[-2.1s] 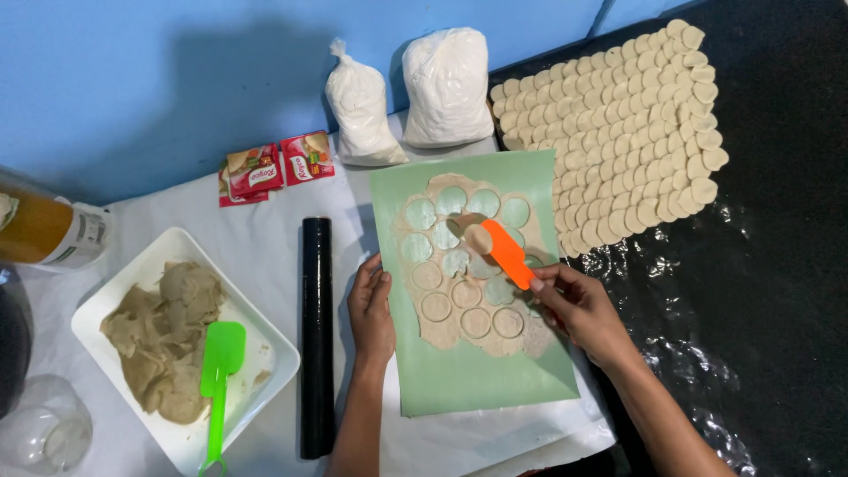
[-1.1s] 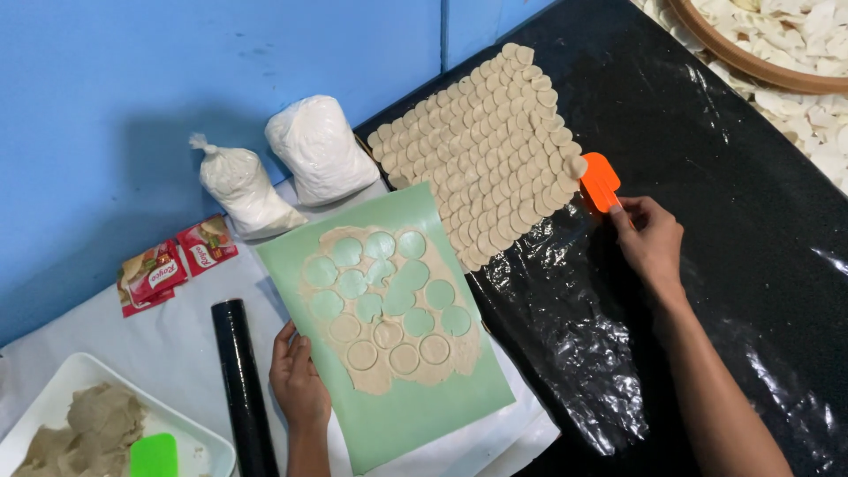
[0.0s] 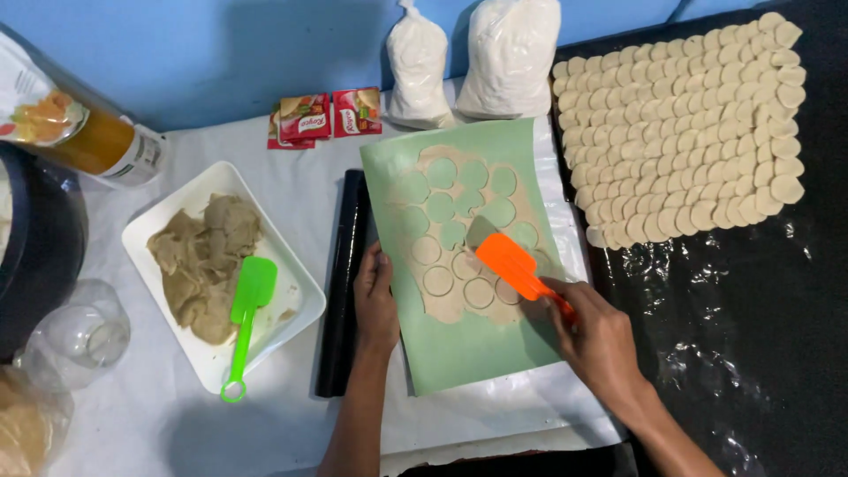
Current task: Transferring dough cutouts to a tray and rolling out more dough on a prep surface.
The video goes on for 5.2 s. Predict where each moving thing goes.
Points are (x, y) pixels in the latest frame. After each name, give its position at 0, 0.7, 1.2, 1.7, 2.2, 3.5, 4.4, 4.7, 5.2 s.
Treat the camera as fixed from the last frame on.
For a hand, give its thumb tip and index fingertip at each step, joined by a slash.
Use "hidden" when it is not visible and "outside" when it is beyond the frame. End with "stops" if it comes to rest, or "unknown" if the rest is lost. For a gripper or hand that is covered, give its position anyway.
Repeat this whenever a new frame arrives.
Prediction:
orange spatula: (534, 286) (493, 285) (492, 287) (523, 285) (661, 308) (577, 321) (563, 342) (563, 347) (560, 338)
pale green mat: (466, 254) (465, 261) (469, 261) (475, 265) (479, 296) (488, 303) stops
beige dough sheet with cutouts: (466, 236) (463, 236) (467, 237) (475, 247) (482, 285) (485, 287) stops
round dough cutout: (425, 250) (430, 257) (432, 256) (469, 240) (611, 241) (609, 259) stops
round dough cutout: (465, 265) hidden hidden (473, 276) (482, 313) (491, 317) stops
round dough cutout: (437, 281) (438, 287) (441, 288) (444, 292) (456, 333) (462, 334) stops
round dough cutout: (478, 293) (477, 300) (480, 302) (486, 302) (500, 339) (506, 343) stops
round dough cutout: (509, 291) hidden hidden (515, 301) (533, 330) (539, 338) stops
left hand: (384, 256)/(394, 239) (389, 263)/(395, 244) (390, 264)/(398, 247) (392, 270)/(399, 254) (397, 315)/(402, 300) (407, 310)/(414, 294) stops
right hand: (548, 303)/(547, 280) (494, 306)/(501, 277) (498, 299)/(498, 282) (529, 296)/(521, 284) (669, 322)/(669, 309) (597, 342)/(595, 312) (588, 372)/(585, 351) (592, 377)/(588, 352) (589, 369)/(581, 342)

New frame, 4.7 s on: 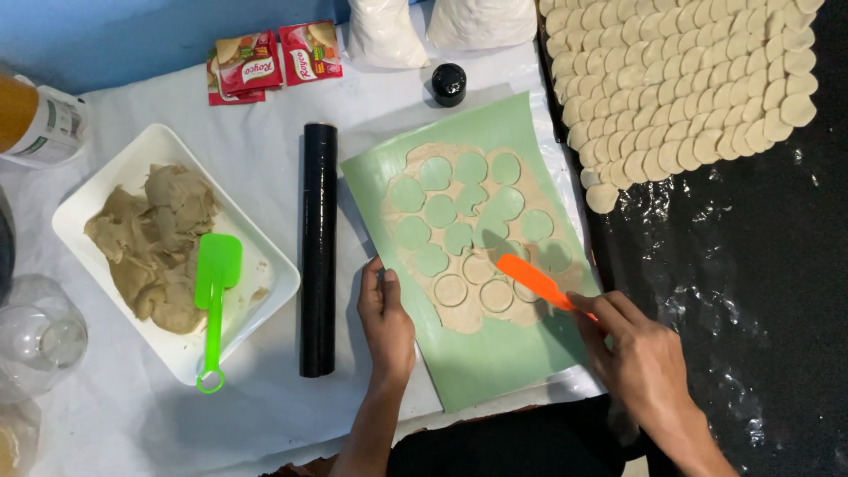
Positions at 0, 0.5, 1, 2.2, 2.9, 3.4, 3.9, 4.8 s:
orange spatula: (554, 295) (550, 287) (541, 273) (543, 294) (672, 250) (664, 245) (696, 243) (544, 292)
pale green mat: (476, 249) (476, 250) (477, 253) (476, 253) (481, 257) (482, 257) (485, 254) (500, 244)
beige dough sheet with cutouts: (473, 235) (473, 236) (473, 238) (472, 240) (483, 244) (486, 244) (489, 237) (501, 223)
round dough cutout: (478, 268) (479, 269) (478, 272) (484, 265) (631, 184) (618, 188) stops
round dough cutout: (450, 290) (451, 292) (450, 294) (450, 293) (447, 294) (447, 295) (449, 289) (465, 277)
left hand: (389, 271)/(395, 254) (389, 273)/(397, 257) (389, 275)/(395, 259) (391, 273)/(399, 256) (390, 270)/(396, 255) (391, 270)/(398, 255) (392, 261)/(398, 246) (404, 248)/(413, 231)
right hand: (584, 324)/(580, 299) (581, 317)/(573, 289) (563, 295)/(569, 280) (556, 300)/(554, 287) (680, 263)/(676, 254) (674, 257)/(666, 250) (703, 272)/(717, 248) (567, 323)/(565, 297)

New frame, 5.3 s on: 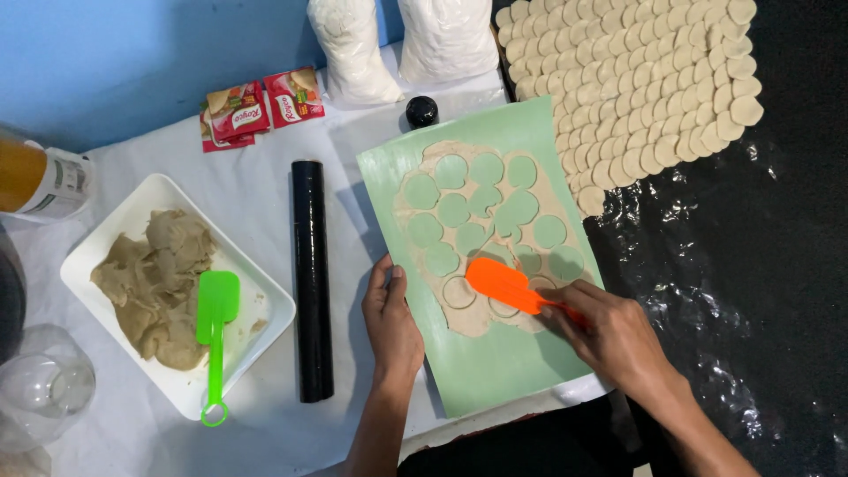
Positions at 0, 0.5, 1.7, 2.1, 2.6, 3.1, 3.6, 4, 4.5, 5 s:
orange spatula: (530, 301) (528, 299) (658, 241) (657, 241) (635, 257) (583, 312) (584, 314) (574, 322) (637, 271) (669, 239)
beige dough sheet with cutouts: (486, 237) (488, 237) (493, 254) (493, 253) (492, 248) (488, 241) (491, 238) (492, 239) (495, 242) (494, 247)
round dough cutout: (458, 293) (460, 293) (616, 184) (610, 189) (602, 192) (593, 195) (593, 195) (593, 195) hidden hidden
round dough cutout: (504, 306) (505, 307) (508, 312) (508, 312) (507, 308) (508, 306) (507, 303) (508, 303) (585, 221) (627, 184)
right hand: (551, 314)/(546, 297) (542, 307)/(537, 286) (667, 249)/(670, 246) (662, 254)/(668, 248) (659, 275)/(666, 255) (604, 336)/(599, 309) (608, 332)/(602, 308) (586, 325)/(589, 320) (642, 282)/(635, 277) (681, 249)/(685, 246)

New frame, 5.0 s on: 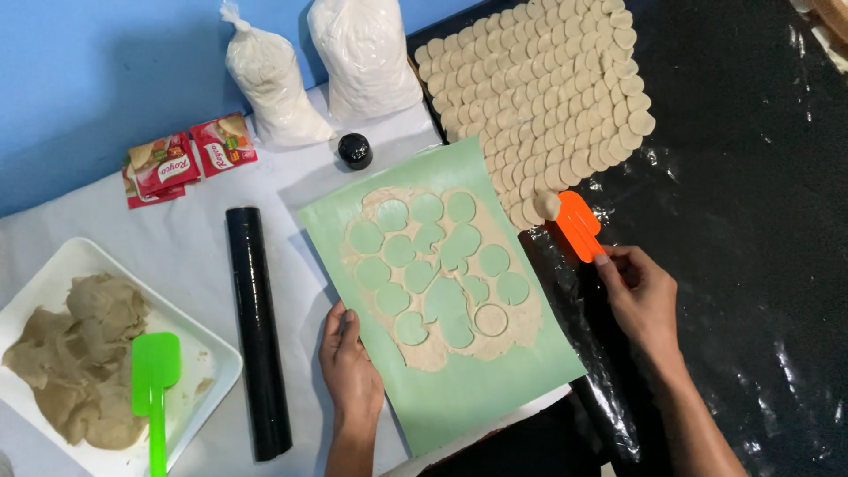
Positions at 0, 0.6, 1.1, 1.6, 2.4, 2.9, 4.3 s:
orange spatula: (591, 249) (604, 250) (550, 308) (543, 316) (537, 323) (583, 277) (531, 282)
pale green mat: (439, 289) (437, 287) (414, 272) (408, 274) (410, 279) (419, 280) (394, 296)
beige dough sheet with cutouts: (437, 276) (436, 273) (413, 260) (407, 260) (409, 264) (420, 268) (394, 271)
round dough cutout: (490, 319) (490, 318) (474, 305) (469, 301) (471, 304) (529, 236) (562, 196)
left hand: (350, 313)/(357, 297) (346, 311)/(353, 293) (326, 307)/(333, 290) (323, 310)/(328, 293) (324, 315)/(327, 297) (333, 315)/(337, 299) (301, 313)/(305, 295)
right hand: (601, 258)/(605, 254) (618, 273)/(626, 250) (564, 326)/(567, 307) (562, 335)/(558, 311) (548, 326)/(549, 321) (593, 290)/(586, 288) (553, 300)/(551, 280)

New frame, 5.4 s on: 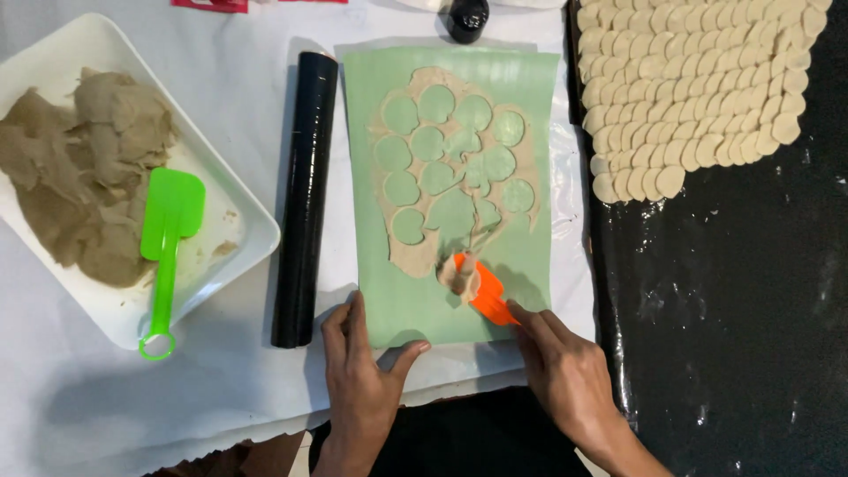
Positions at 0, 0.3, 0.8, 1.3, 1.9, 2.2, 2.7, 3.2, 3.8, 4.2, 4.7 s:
orange spatula: (500, 311) (501, 237) (588, 264) (579, 220) (583, 210) (531, 206) (552, 200) (529, 123) (488, 105) (488, 196) (569, 257)
pale green mat: (452, 199) (481, 213) stops
beige dough sheet with cutouts: (450, 172) (455, 174) (464, 174) (470, 180) (463, 181) (455, 182) (455, 187) (451, 184) (453, 190) (453, 230) (465, 225)
left hand: (427, 349)/(356, 295) (432, 348)/(353, 290) (426, 350)/(358, 290) (423, 356)/(370, 289) (429, 357)/(376, 289) stops
right hand: (522, 339)/(514, 300) (539, 284)/(522, 243) (597, 288)/(599, 249) (595, 236)/(599, 216) (600, 245)/(600, 201) (556, 241)/(544, 190) (569, 242)/(567, 193) (547, 141)/(544, 112) (511, 116)/(507, 95) (536, 206)/(504, 184) (592, 286)/(592, 258)

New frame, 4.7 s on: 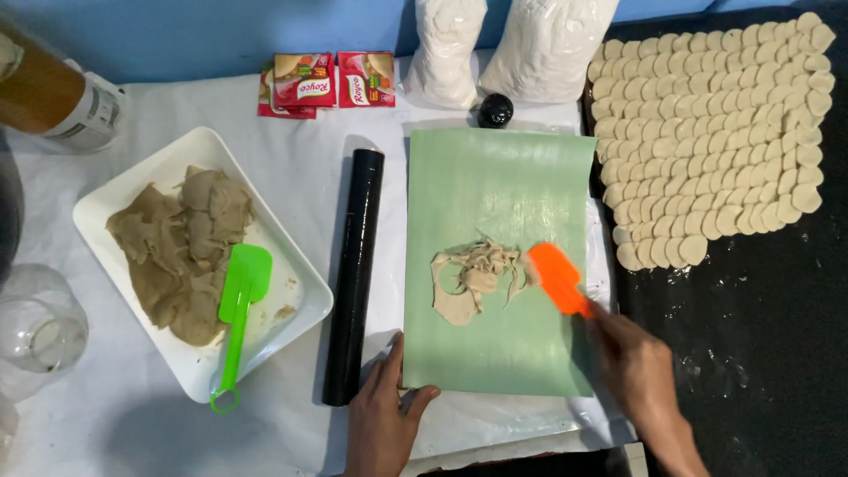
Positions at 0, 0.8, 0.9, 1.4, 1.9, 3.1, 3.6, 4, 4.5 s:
orange spatula: (572, 301) (539, 366) (521, 369) (460, 336) (507, 304) (538, 292) (627, 244) stops
black rolling pin: (354, 277) (354, 277) (354, 277) (354, 277) (354, 277) (354, 277) (356, 292) (450, 300) (465, 286)
beige dough sheet with cutouts: (477, 274) (460, 284) (460, 284) (450, 277) (468, 269) (496, 294) (496, 294) (496, 294) (483, 260)
left hand: (437, 392)/(398, 327) (439, 391)/(396, 338) (438, 392)/(397, 338) (436, 388)/(397, 336) (431, 390)/(400, 337) (425, 399)/(390, 349) (379, 348)/(330, 312) (411, 347)/(393, 304) (436, 311)/(431, 258)
right hand: (598, 329)/(595, 302) (575, 388)/(568, 368) (553, 390)/(547, 361) (480, 364)/(493, 363) (517, 321)/(500, 347) (545, 316)/(543, 323) (577, 303)/(594, 269) (553, 309)/(571, 270) (512, 249)/(513, 211)

